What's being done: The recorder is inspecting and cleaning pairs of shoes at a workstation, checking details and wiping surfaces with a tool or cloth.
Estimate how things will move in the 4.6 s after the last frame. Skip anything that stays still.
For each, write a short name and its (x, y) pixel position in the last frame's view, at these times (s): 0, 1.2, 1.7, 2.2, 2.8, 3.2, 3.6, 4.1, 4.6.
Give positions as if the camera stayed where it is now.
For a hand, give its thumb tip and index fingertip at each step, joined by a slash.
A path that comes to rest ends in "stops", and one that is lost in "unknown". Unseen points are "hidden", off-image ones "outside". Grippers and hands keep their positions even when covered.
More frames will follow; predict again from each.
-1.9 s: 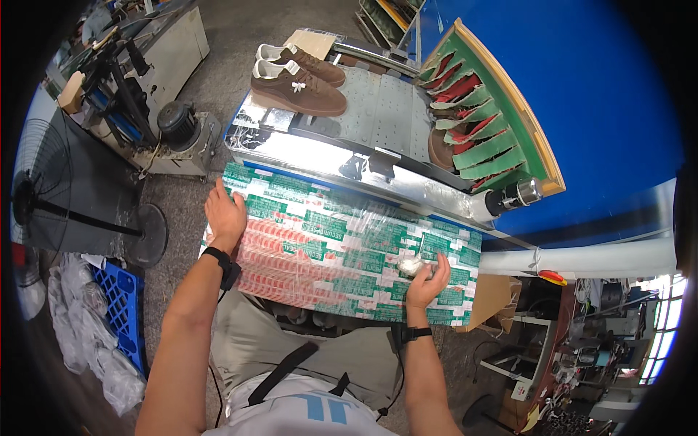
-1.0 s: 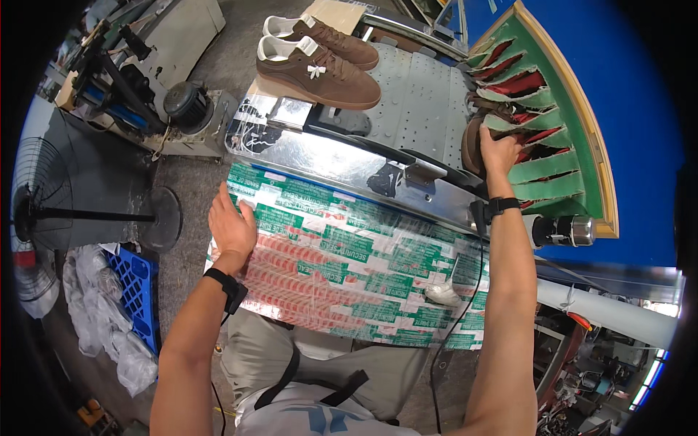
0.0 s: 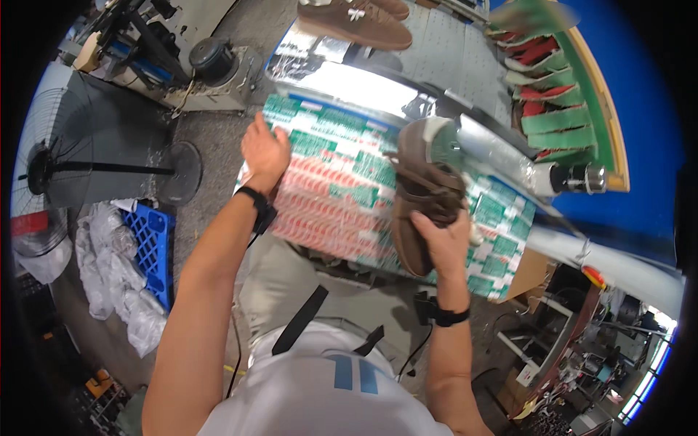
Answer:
brown suede lace-up shoe: (428, 194) (383, 217) (386, 217) (386, 214) (384, 206) (382, 208) (389, 216) stops
left hand: (278, 129)/(259, 113) (363, 226)/(365, 217) (368, 228)/(369, 217) (385, 216)/(382, 211) (381, 281)/(385, 278) (349, 319)/(353, 316) (381, 227)/(387, 212) (379, 224)/(384, 217) (320, 266)/(328, 263)
right hand: (416, 213)/(442, 188) (402, 247)/(392, 248) (416, 266)/(409, 253) (463, 272)/(446, 270) (395, 221)/(399, 219) (405, 219)/(401, 228) (412, 230)/(414, 222) (395, 238)/(399, 231) (513, 237)/(506, 235)

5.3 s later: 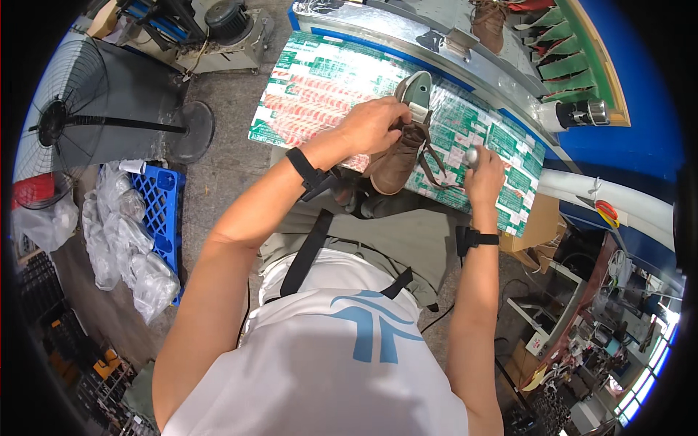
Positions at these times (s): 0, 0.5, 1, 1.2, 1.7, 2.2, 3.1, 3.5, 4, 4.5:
metal pick with white wrapped handle: (472, 158) (444, 187) (427, 172) (434, 166) (408, 168) (406, 174) (476, 164) (566, 183) (457, 196) (405, 169)
left hand: (397, 132)/(402, 124) (404, 123)/(405, 121) (406, 121)/(405, 119) (405, 121)/(405, 119) (399, 127)/(404, 120) (397, 127)/(402, 121) (407, 129)/(408, 121) (439, 132)/(442, 132) (418, 49)/(409, 30) (405, 109)/(411, 85)
right hand: (472, 171)/(478, 147) (429, 186)/(434, 175) (412, 174)/(416, 162) (413, 165)/(415, 157) (396, 165)/(402, 156) (396, 169)/(401, 162) (459, 152)/(467, 149) (554, 155)/(561, 157) (470, 191)/(457, 171) (384, 170)/(411, 135)

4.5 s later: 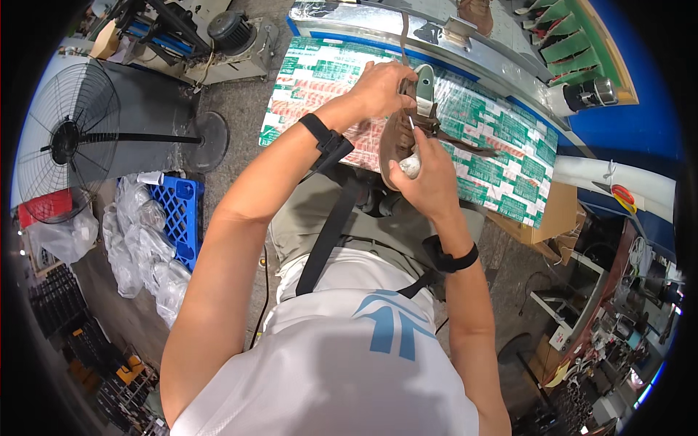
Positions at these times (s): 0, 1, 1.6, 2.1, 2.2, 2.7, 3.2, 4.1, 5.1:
brown suede lace-up shoe: (406, 124) (413, 148) (409, 130) (412, 130) (411, 131) (410, 131) (408, 129) stops
metal pick with white wrapped handle: (411, 165) (384, 194) (435, 172) (415, 220) (427, 212) (426, 193) (405, 177) (437, 195) (477, 150)
left hand: (411, 104)/(414, 81) (438, 132)/(444, 105) (373, 54)/(363, 43) (421, 106)/(425, 65) (420, 106)/(421, 65) (420, 107)/(417, 65) (421, 111)/(408, 68) (427, 115)/(413, 72) (332, 105)/(324, 83)
right hand: (393, 167)/(417, 130) (369, 196)/(390, 160) (422, 169)/(442, 142) (404, 217)/(431, 177) (409, 211)/(435, 176) (412, 188)/(439, 154) (393, 177)/(417, 140) (433, 193)/(434, 164) (402, 131)/(442, 118)

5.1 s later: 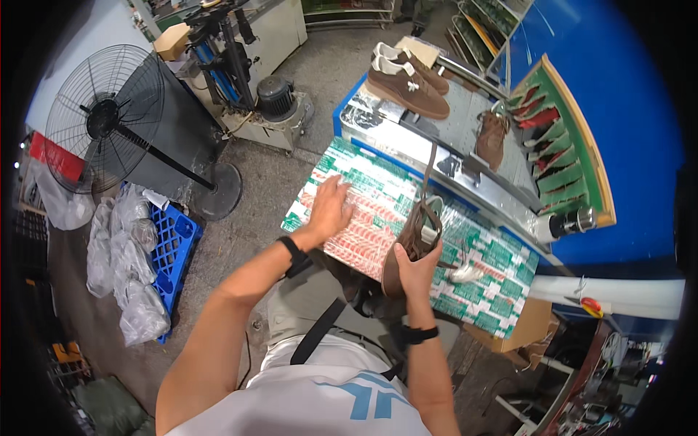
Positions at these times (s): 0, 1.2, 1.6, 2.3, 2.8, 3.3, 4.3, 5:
brown suede lace-up shoe: (414, 242) (391, 130) stops
brown suede lace-up shoe: (492, 135) (492, 137) (502, 140) (403, 243) (393, 246) stops
left hand: (352, 208)/(349, 186) (341, 194)/(333, 170) (342, 196)/(337, 169) (342, 188)/(336, 164) (385, 242)/(384, 226) (373, 225)/(374, 229) (366, 265)/(370, 258) (368, 251)/(366, 248)
right hand: (406, 245)/(441, 238) (493, 131)/(517, 136) (495, 128)/(504, 136) (388, 247)/(416, 236) (413, 251)/(426, 234) (406, 243)/(416, 231) (416, 246)/(419, 246) (399, 232)/(410, 233)

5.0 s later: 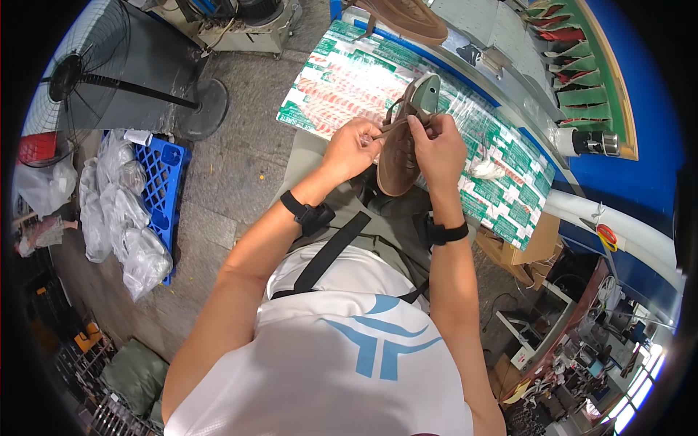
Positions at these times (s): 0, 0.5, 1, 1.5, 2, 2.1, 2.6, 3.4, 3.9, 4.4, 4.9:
left hand: (382, 143)/(379, 139) (390, 141)/(392, 135) (392, 135)/(395, 125) (405, 125)/(408, 118) (417, 188)/(415, 186) (410, 143)/(409, 135) (401, 142)/(402, 129) (421, 194)/(419, 195) (412, 140)/(412, 126) (387, 132)/(394, 128) (398, 153)/(404, 150)
right hand: (420, 120)/(431, 123) (441, 132)/(440, 135) (438, 154)/(433, 152) (395, 249)/(388, 242) (426, 141)/(431, 134) (423, 140)/(429, 135) (416, 149)/(423, 144) (424, 135)/(424, 121) (428, 133)/(432, 127) (432, 134)/(435, 127) (452, 121)/(446, 132)

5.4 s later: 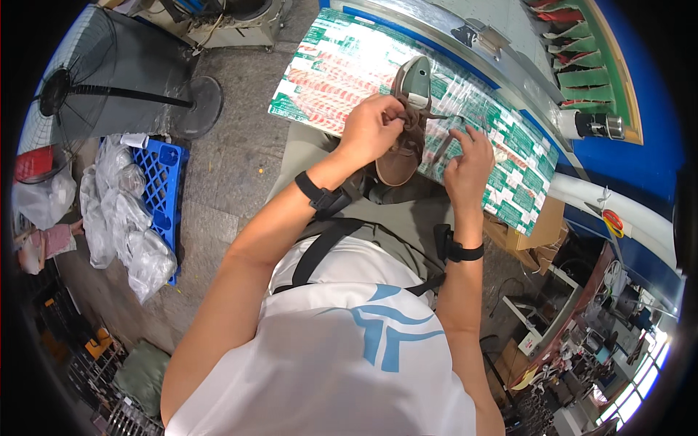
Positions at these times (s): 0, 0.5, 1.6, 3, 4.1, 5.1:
metal pick with white wrapped handle: (498, 156) (498, 156) (498, 156) (498, 156) (475, 158) (456, 159)
left hand: (400, 123)/(398, 110) (380, 112)/(382, 106) (380, 189)/(383, 181) (404, 122)/(411, 112) (404, 121)/(412, 110) (412, 119)/(409, 114)
right hand: (465, 153)/(460, 133) (430, 119)/(425, 123) (442, 130)/(435, 127) (434, 125)/(434, 113) (473, 172)/(487, 149) (426, 155)/(427, 146)

